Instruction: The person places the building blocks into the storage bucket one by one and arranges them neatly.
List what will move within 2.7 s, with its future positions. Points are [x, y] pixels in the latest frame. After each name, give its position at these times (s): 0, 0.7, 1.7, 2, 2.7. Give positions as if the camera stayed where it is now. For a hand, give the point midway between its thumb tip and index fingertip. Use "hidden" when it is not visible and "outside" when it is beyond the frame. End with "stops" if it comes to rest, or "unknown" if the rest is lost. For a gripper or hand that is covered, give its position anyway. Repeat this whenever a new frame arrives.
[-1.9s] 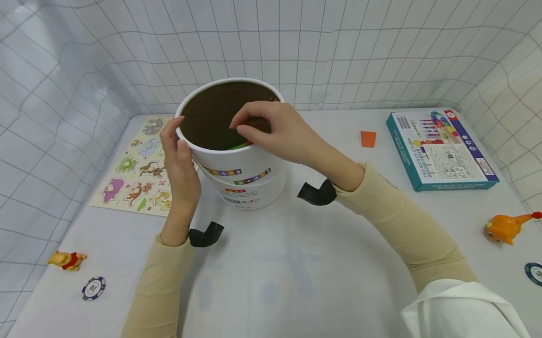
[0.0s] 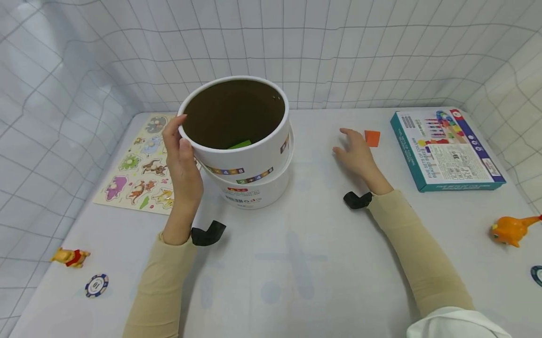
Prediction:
orange triangular block: [373, 138] [367, 138] [328, 104] [268, 111] [251, 114]
right hand: [329, 138] [352, 135] [318, 99] [261, 107] [233, 114]

